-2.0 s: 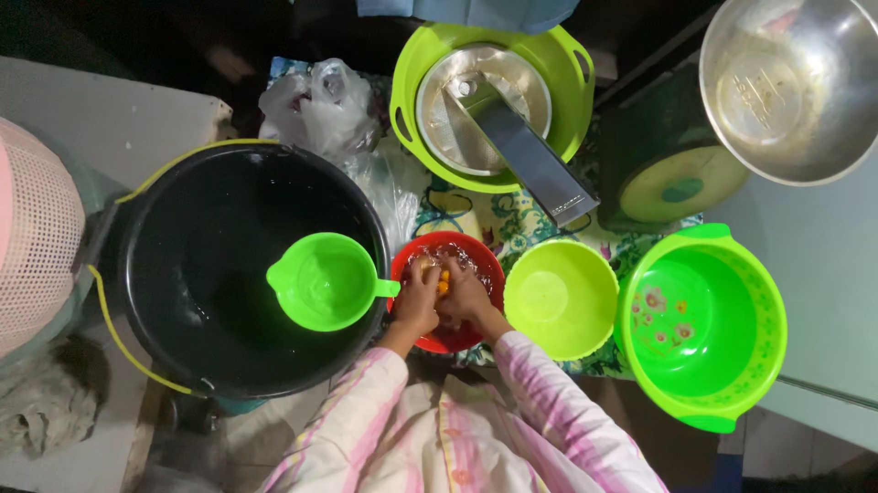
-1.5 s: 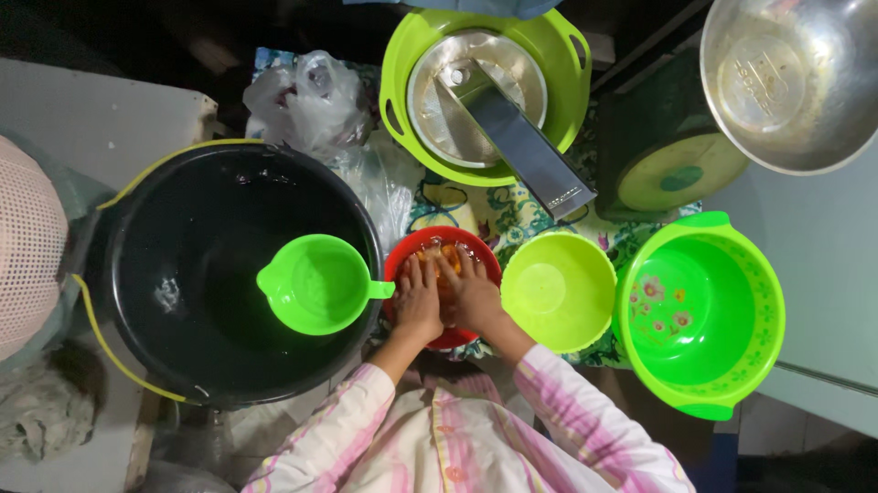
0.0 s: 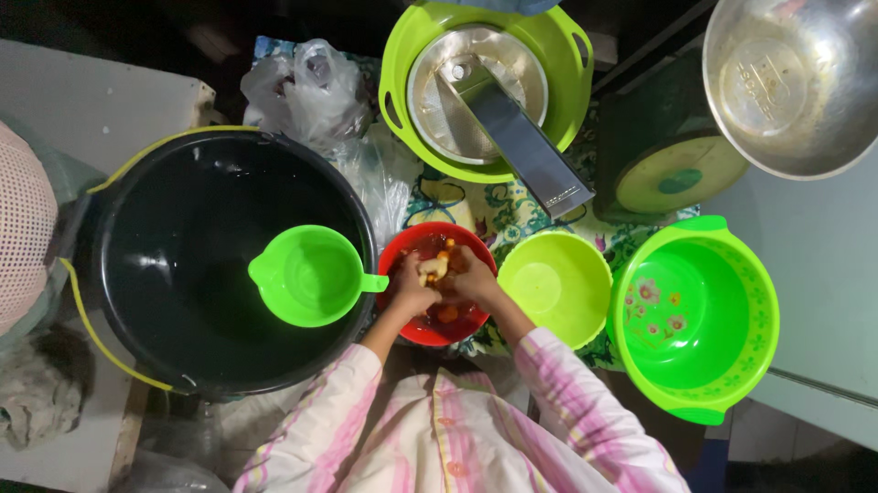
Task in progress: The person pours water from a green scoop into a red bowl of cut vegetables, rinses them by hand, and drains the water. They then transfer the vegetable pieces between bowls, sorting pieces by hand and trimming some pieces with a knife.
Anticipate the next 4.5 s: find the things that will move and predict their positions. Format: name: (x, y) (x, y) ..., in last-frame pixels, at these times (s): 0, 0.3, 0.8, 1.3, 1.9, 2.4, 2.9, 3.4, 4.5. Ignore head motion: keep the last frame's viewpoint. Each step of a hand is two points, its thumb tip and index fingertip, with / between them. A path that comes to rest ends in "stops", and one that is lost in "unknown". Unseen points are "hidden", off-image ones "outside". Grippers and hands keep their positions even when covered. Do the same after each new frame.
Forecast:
small handful of vegetable pieces: hidden hidden hidden hidden (446, 289) (487, 285) (534, 284) stops
left hand: (439, 297)/(416, 252) (441, 310)/(418, 246) (427, 295)/(417, 249) (429, 313)/(416, 246) (433, 275)/(420, 248) (426, 275)/(419, 251) (424, 285)/(411, 248) (422, 295)/(419, 250) (435, 264)/(415, 234)
right hand: (435, 275)/(443, 245) (443, 306)/(433, 245) (426, 282)/(438, 237) (439, 321)/(422, 248) (432, 266)/(429, 252) (479, 277)/(470, 268) (527, 264)/(531, 244) (427, 285)/(425, 240) (434, 267)/(443, 235)

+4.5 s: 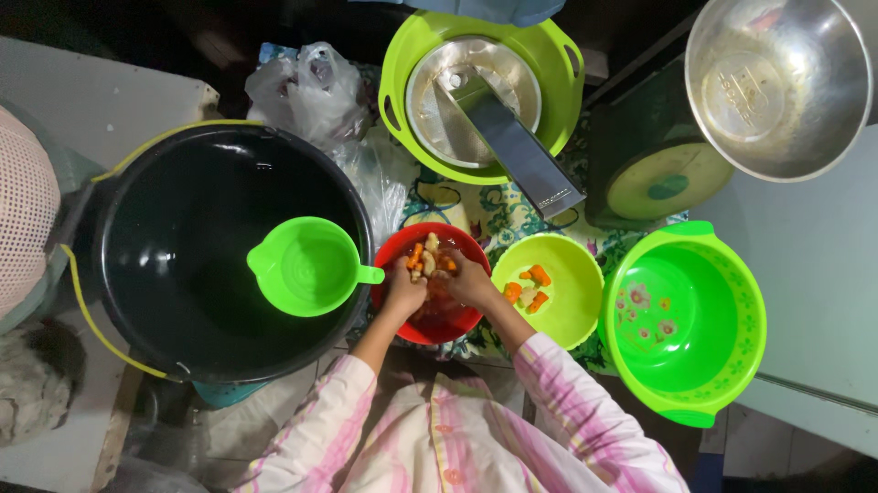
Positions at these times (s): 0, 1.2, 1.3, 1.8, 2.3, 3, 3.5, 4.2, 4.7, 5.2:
pile of orange and pale vegetable pieces: (428, 260) (426, 278) (428, 279) (526, 291) (537, 294) stops
handful of mostly orange vegetable pieces: hidden hidden hidden (410, 283) (412, 271) (427, 280) (422, 267) (414, 282) (524, 284) hidden
left hand: (430, 269)/(411, 240) (421, 285)/(418, 258) (421, 287)/(418, 260) (517, 309)/(518, 269) (437, 280)/(438, 248) (426, 277)/(421, 262) (415, 312)/(401, 249) (420, 286)/(424, 266) (530, 311)/(523, 262) (416, 298)/(422, 279)
right hand: (429, 272)/(438, 240) (419, 294)/(430, 257) (421, 297)/(429, 262) (510, 306)/(518, 276) (464, 286)/(469, 253) (418, 285)/(423, 270) (421, 315)/(411, 250) (408, 299)/(414, 257) (522, 300)/(530, 271) (423, 285)/(421, 273)

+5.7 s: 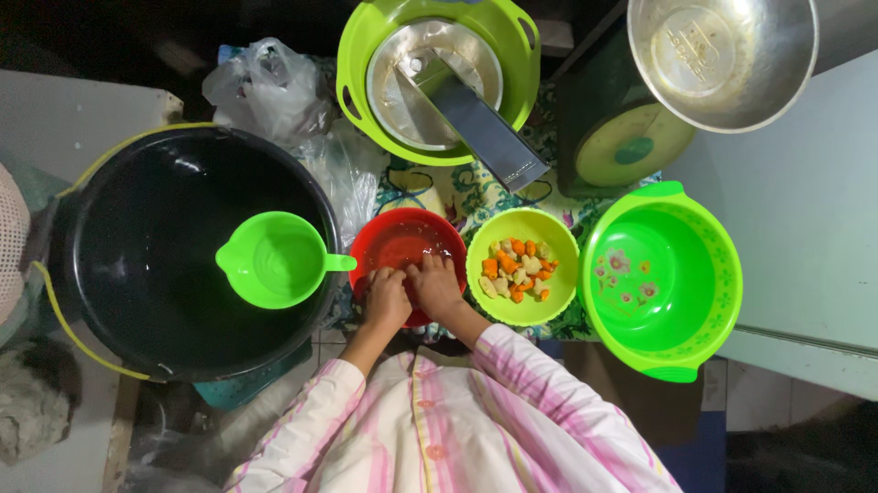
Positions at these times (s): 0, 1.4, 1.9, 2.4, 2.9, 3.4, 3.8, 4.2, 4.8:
red plastic bowl: (407, 267) (407, 266) (389, 314) (551, 318) (648, 297) (633, 293) (633, 292) (639, 291) (658, 277)
left hand: (402, 287)/(406, 274) (402, 302)/(410, 278) (413, 290)/(426, 269) (503, 265)/(514, 250) (524, 305)/(542, 292) (497, 303)/(532, 282) stops
right hand: (410, 276)/(405, 263) (432, 279)/(433, 268) (425, 316)/(422, 306) (546, 334)/(543, 323) (629, 324)/(629, 312) (611, 320)/(617, 306) (612, 317)/(621, 305) (623, 320)/(653, 304) (642, 319)/(666, 282)

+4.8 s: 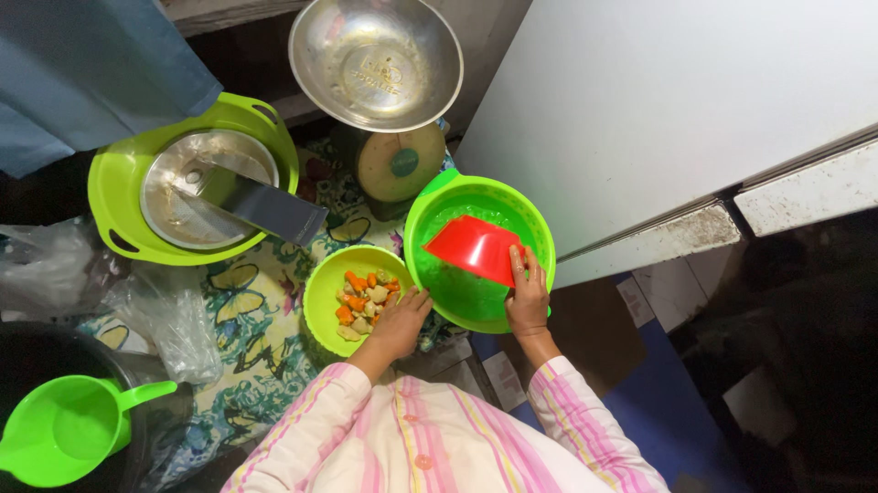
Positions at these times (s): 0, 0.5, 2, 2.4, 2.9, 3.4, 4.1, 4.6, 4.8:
red plastic bowl: (476, 249) (517, 240) (384, 301) (382, 297) (369, 299) stops
small yellow-green bowl: (359, 301) (363, 300) (289, 357) (295, 350) (294, 351) (274, 364) stops
left hand: (406, 332)/(429, 299) (337, 313)/(305, 290) (330, 380)/(318, 369) (330, 392)/(332, 388) (334, 386)/(328, 369) (276, 402)/(207, 401) outside outside outside
right hand: (521, 284)/(515, 244) (531, 275)/(531, 266) (416, 306)/(409, 306) (416, 298)/(409, 301) (380, 339)/(384, 321) (282, 336)/(246, 301) (321, 464)/outside outside (402, 492)/outside

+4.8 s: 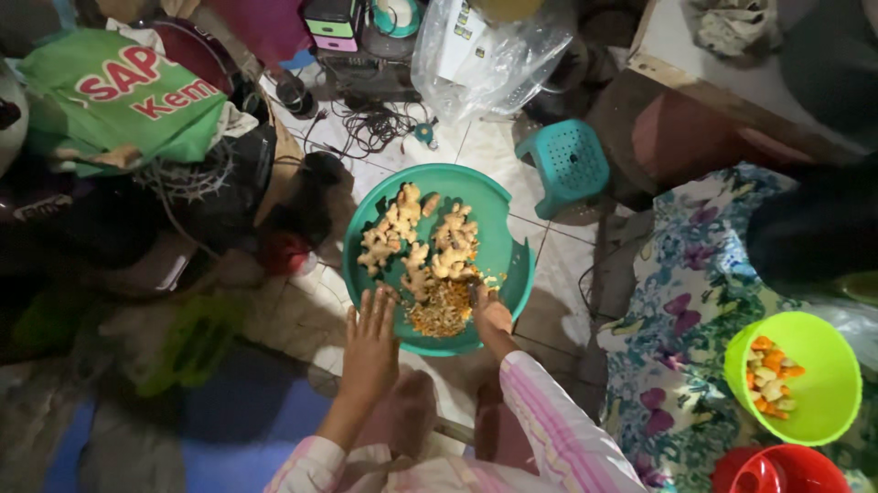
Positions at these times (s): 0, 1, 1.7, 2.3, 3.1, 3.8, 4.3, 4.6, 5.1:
small steel knife: (476, 293) (565, 298) (697, 447) outside (578, 482) outside outside (638, 489) (601, 410)
left hand: (394, 338)/(389, 297) (568, 303)/(568, 298) (736, 376)/(732, 371) outside outside (567, 485)/(570, 488) (603, 473)/outside (634, 335)/(642, 342) (642, 356)/(649, 363)
right hand: (473, 296)/(476, 272) (560, 364)/(568, 341) (663, 483)/(685, 474) outside (578, 468)/(581, 492) outside outside (641, 472)/(645, 471) (630, 423)/(616, 402)

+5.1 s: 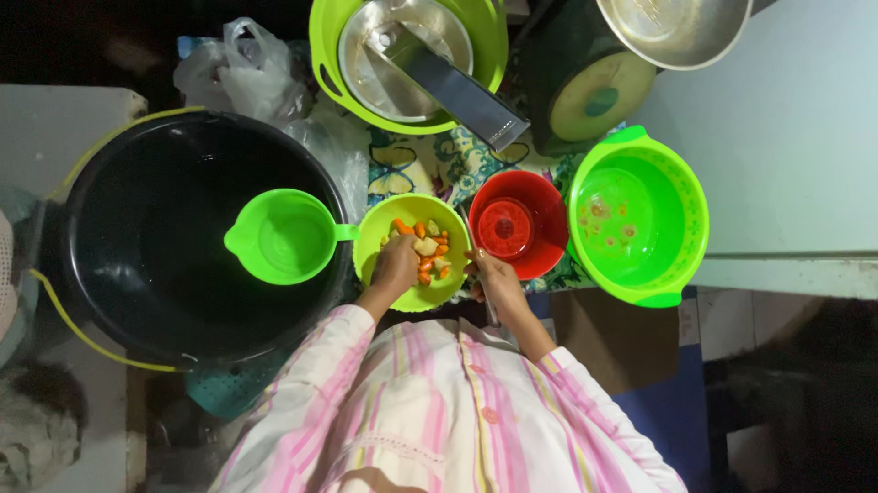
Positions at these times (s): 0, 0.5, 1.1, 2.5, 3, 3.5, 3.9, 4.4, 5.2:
small steel knife: (480, 274) (437, 255) (436, 251) (539, 238) (512, 255) (481, 264) (447, 253) (438, 244) (492, 244)
pale ginger piece: hidden (429, 246) (431, 242) (511, 232) (519, 224) stops
pale ginger piece: hidden hidden hidden hidden hidden (436, 252) (433, 244) (428, 239) (421, 233)
left hand: (417, 249)/(420, 239) (422, 255)/(425, 241) (423, 248)/(425, 242) (402, 255)/(405, 247) (444, 263)/(442, 258) (442, 249)/(443, 240) (434, 251)/(436, 237) (436, 248)/(437, 243) (432, 241)/(434, 221)
right hand: (481, 252)/(466, 256) (437, 262)/(439, 236) (437, 252)/(433, 238) (520, 223)/(520, 217) (499, 251)/(497, 243) (483, 250)/(468, 248) (449, 255)/(448, 230) (443, 244)/(443, 244) (477, 237)/(474, 239)

